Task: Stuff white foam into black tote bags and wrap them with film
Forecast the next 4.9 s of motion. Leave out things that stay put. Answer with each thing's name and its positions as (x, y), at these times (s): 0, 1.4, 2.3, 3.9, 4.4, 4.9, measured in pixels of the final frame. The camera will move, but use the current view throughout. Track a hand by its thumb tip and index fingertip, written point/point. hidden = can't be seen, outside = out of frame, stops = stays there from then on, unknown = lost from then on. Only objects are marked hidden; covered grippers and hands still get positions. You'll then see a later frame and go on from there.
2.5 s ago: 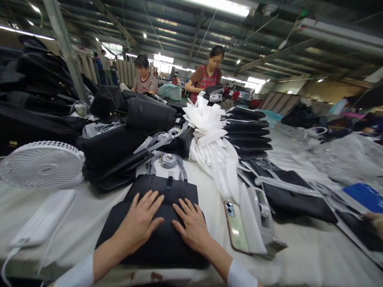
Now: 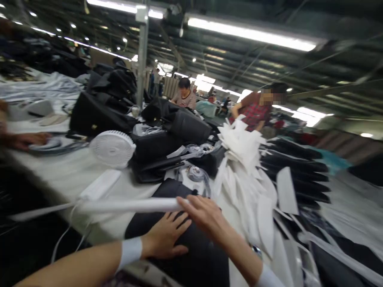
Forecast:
black tote bag with gold clasp: (177, 235) (188, 235) (181, 237) (180, 225) (190, 202) (190, 224)
long translucent film strip: (132, 206) (133, 182) (134, 176) (134, 176) (200, 132) (304, 257)
left hand: (185, 254)/(192, 224) (197, 226)/(179, 221) (177, 206)/(176, 208) unknown

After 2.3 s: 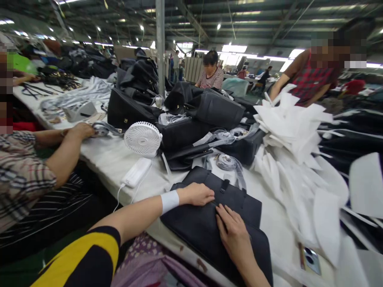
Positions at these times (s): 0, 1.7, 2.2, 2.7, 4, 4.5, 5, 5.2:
black tote bag with gold clasp: (215, 223) (215, 212) (225, 192) (225, 213) (214, 216) (214, 216) (214, 220) (217, 220)
long translucent film strip: (166, 163) (166, 163) (234, 112) (353, 282) stops
white foam insert: hidden hidden hidden hidden (332, 223) (378, 200) (295, 242) (295, 228)
right hand: (218, 215)/(216, 204) (233, 211)/(229, 202) (245, 172)/(241, 165) (246, 236)/(245, 228) (345, 239)/(352, 238) (376, 228)/(373, 228) (304, 254)/(305, 246) (302, 250)/(304, 239)

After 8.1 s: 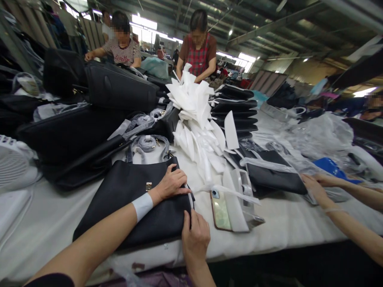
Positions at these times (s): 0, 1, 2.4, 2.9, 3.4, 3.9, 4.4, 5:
black tote bag with gold clasp: (139, 203) (141, 202) (134, 196) (134, 196) (137, 184) (138, 182) (142, 187) (144, 190)
white foam insert: (190, 196) (194, 206) hidden hidden hidden hidden hidden hidden
white foam insert: (235, 203) (232, 199) hidden (101, 248) (59, 207) (96, 192) (100, 217) (89, 203)
right hand: (187, 213)/(189, 208) (230, 217)/(233, 212) unknown

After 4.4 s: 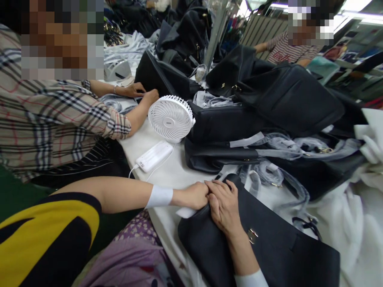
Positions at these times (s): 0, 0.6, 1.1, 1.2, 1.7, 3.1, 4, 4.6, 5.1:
black tote bag with gold clasp: (251, 243) (250, 249) (254, 247) (253, 246) (253, 248) (251, 245) (255, 256) (255, 256) (245, 266)
long translucent film strip: (189, 276) (189, 276) (189, 276) (189, 276) (189, 276) (181, 232) (171, 178) stops
white foam insert: (189, 211) (197, 201) (197, 205) (196, 204) hidden hidden hidden hidden hidden
left hand: (211, 197)/(211, 199) (192, 232)/(192, 215) (198, 221)/(193, 220) (196, 217)/(190, 220) (209, 198)/(216, 201) (189, 196)/(199, 195) (213, 244)/(222, 241) (206, 258)/(219, 234) (239, 270)/(254, 254)
right hand: (212, 194)/(204, 182) (209, 193)/(203, 193) (208, 193)/(205, 199) (207, 193)/(206, 201) (215, 193)/(211, 196) (213, 189)/(213, 201) (205, 187)/(203, 189) (240, 231)/(236, 214) outside

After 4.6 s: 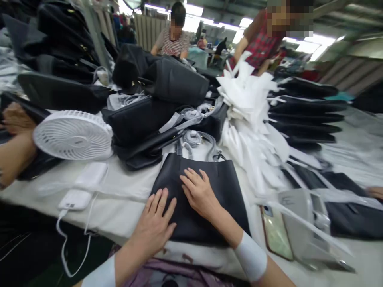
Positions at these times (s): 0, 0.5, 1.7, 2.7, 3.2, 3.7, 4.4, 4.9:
black tote bag with gold clasp: (200, 198) (198, 204) (194, 201) (187, 202) stops
long translucent film strip: (114, 190) (114, 190) (114, 190) (114, 190) (114, 190) (260, 209) (277, 212) (310, 221)
left hand: (178, 223)/(178, 199) (195, 209)/(199, 192) (254, 232)/(243, 212) (254, 216)/(239, 213) (243, 229)/(249, 216) (245, 234)/(250, 218) stops
right hand: (186, 186)/(179, 177) (241, 208)/(248, 201) (245, 222)/(239, 228) (244, 221)/(241, 230) (244, 227)/(235, 226) (250, 197)/(251, 203) (269, 195)/(265, 199) (291, 196)/(291, 196)

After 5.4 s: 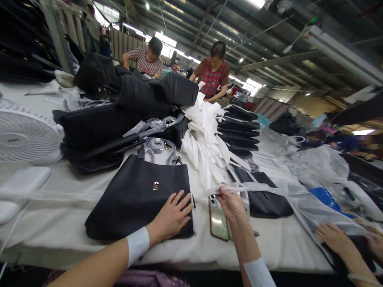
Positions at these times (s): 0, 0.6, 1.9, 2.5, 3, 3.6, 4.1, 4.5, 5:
black tote bag with gold clasp: (145, 198) (145, 198) (145, 198) (145, 198) (145, 198) (145, 198) (145, 198) (145, 198) (153, 199)
long translucent film strip: (220, 190) (212, 191) (207, 188) (55, 191) stops
short translucent film sleeve: hidden (236, 172) hidden (156, 198) (163, 184) (152, 139) (167, 142) (161, 155) (154, 169)
left hand: (190, 218)/(195, 204) (190, 218)/(194, 204) (190, 217)/(193, 199) (189, 214)/(191, 201) (188, 212)/(192, 198) (193, 215)/(193, 202) (190, 213)/(192, 195) (189, 211)/(191, 194) (153, 185)/(160, 179)
right hand: (219, 185)/(222, 185) (223, 182)/(225, 186) (214, 184)/(213, 191) (161, 200)/(164, 203) (155, 190)/(161, 203) (152, 148)/(147, 145) (166, 134)/(167, 142) (162, 155)/(161, 156) (159, 179)/(157, 178)

